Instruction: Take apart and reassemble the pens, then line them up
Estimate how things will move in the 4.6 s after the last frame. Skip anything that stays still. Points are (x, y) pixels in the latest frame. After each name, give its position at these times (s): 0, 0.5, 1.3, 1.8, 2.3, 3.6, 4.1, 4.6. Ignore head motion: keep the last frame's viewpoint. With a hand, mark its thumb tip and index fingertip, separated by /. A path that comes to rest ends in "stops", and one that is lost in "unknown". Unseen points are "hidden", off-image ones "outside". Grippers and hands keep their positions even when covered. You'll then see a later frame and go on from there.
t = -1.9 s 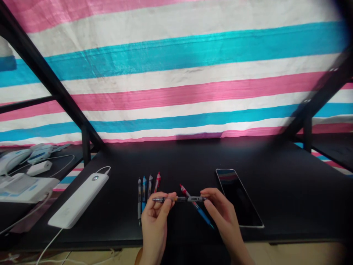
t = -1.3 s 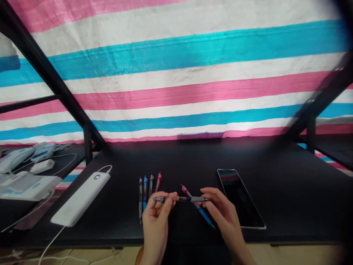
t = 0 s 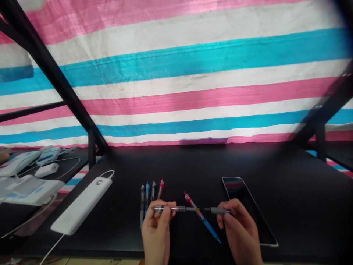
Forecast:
clear pen with gray grip: (191, 209) (188, 211) (187, 209) (185, 210) (184, 210) (185, 214) (179, 220) (175, 225)
left hand: (169, 205)/(165, 204) (174, 206)/(169, 206) (174, 205)/(170, 205) (174, 206)/(171, 205) (173, 205)/(170, 204) (173, 207)/(171, 203) (166, 204)/(155, 187) (168, 202)/(164, 190)
right hand: (225, 210)/(225, 210) (213, 213)/(212, 213) (207, 215)/(206, 211) (207, 214)/(203, 206) (210, 214)/(208, 204) (207, 214)/(213, 237) (216, 209)/(210, 223) (217, 209)/(212, 225)

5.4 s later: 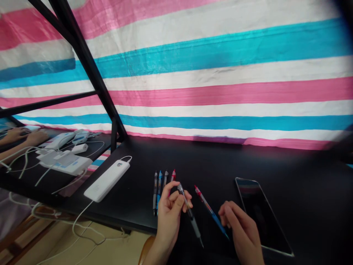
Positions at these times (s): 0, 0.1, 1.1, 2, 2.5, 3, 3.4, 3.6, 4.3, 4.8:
clear pen with gray grip: (190, 214) (190, 214) (181, 189) (177, 186) stops
pink pen with blue grip: (212, 212) (212, 212) (212, 212) (212, 213) (201, 199) (197, 207) (192, 203) (193, 204) (196, 203) (197, 202)
left hand: (184, 192)/(179, 183) (184, 192)/(179, 184) (188, 178)/(187, 166) (193, 197)/(207, 188) (192, 198)/(198, 199) (191, 205)/(184, 193) (183, 196)/(180, 200) (186, 198)/(182, 200) (188, 199)/(185, 200) (188, 201)/(185, 198)
right hand: (225, 205)/(222, 221) (225, 205)/(222, 222) (225, 205)/(221, 220) (225, 204)/(221, 220) (219, 203)/(219, 220) (220, 209)/(219, 228) (210, 214)/(204, 206) (217, 206)/(214, 221) (220, 204)/(219, 216) (220, 203)/(216, 211)

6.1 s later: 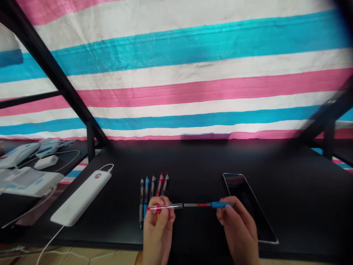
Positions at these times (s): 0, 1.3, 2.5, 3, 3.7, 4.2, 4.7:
pink pen with blue grip: (190, 205) (182, 203) (181, 207) (181, 210) (177, 212) (170, 200) (172, 187)
left hand: (167, 205)/(164, 206) (174, 203)/(170, 201) (173, 204)/(170, 205) (173, 207)/(171, 206) (165, 203)/(160, 190) (166, 182)/(157, 172) (173, 174)/(166, 162)
right hand: (227, 203)/(221, 206) (204, 208)/(202, 200) (204, 209)/(203, 219) (205, 209)/(213, 230) (207, 207)/(203, 226) (208, 206)/(202, 223) (207, 204)/(203, 222)

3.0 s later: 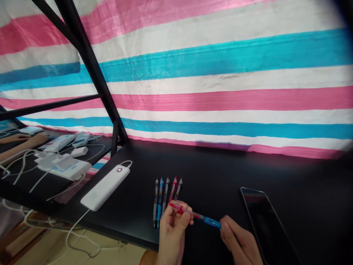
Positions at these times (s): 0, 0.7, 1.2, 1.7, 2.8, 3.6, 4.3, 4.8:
clear pen with gray grip: (177, 196) (177, 196) (177, 196) (177, 196) (177, 196) (181, 194) (211, 206) (213, 216)
pink pen with blue grip: (196, 216) (193, 216) (188, 203) (189, 191) (181, 198) (183, 198) (216, 212) (217, 215)
clear pen with gray grip: (156, 202) (156, 202) (156, 202) (156, 202) (156, 202) (171, 192) (199, 205) (192, 216)
blue pen: (160, 202) (160, 202) (160, 202) (160, 202) (160, 202) (171, 187) (197, 200) (199, 214)
clear pen with gray grip: (165, 200) (165, 200) (165, 200) (165, 200) (165, 200) (179, 190) (208, 206) (209, 218)
pink pen with pink grip: (172, 194) (172, 194) (172, 194) (172, 194) (172, 194) (182, 194) (212, 207) (214, 218)
left hand: (189, 211)/(186, 209) (181, 205)/(176, 191) (185, 184)/(176, 173) (191, 177)/(184, 165) (189, 188)/(191, 182) (184, 217)/(192, 196) (219, 235)/(224, 209) (193, 251)/(196, 206)
right hand: (221, 220)/(229, 245) (224, 219)/(217, 238) (224, 217)/(217, 234) (224, 215)/(218, 234) (221, 215)/(215, 231) (222, 217)/(216, 234) (240, 219)/(231, 233) (219, 237)/(218, 210)

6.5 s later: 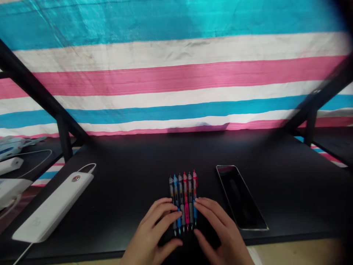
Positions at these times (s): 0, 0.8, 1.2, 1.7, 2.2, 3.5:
left hand: (182, 240)/(184, 217) (184, 232)/(189, 216) (188, 236)/(187, 215) (184, 230)/(187, 218) (184, 230)/(186, 220) (189, 239)/(188, 211)
right hand: (201, 227)/(194, 206) (197, 228)/(187, 209) (199, 227)/(188, 208) (196, 225)/(189, 209) (197, 226)/(189, 209) (201, 227)/(196, 216)

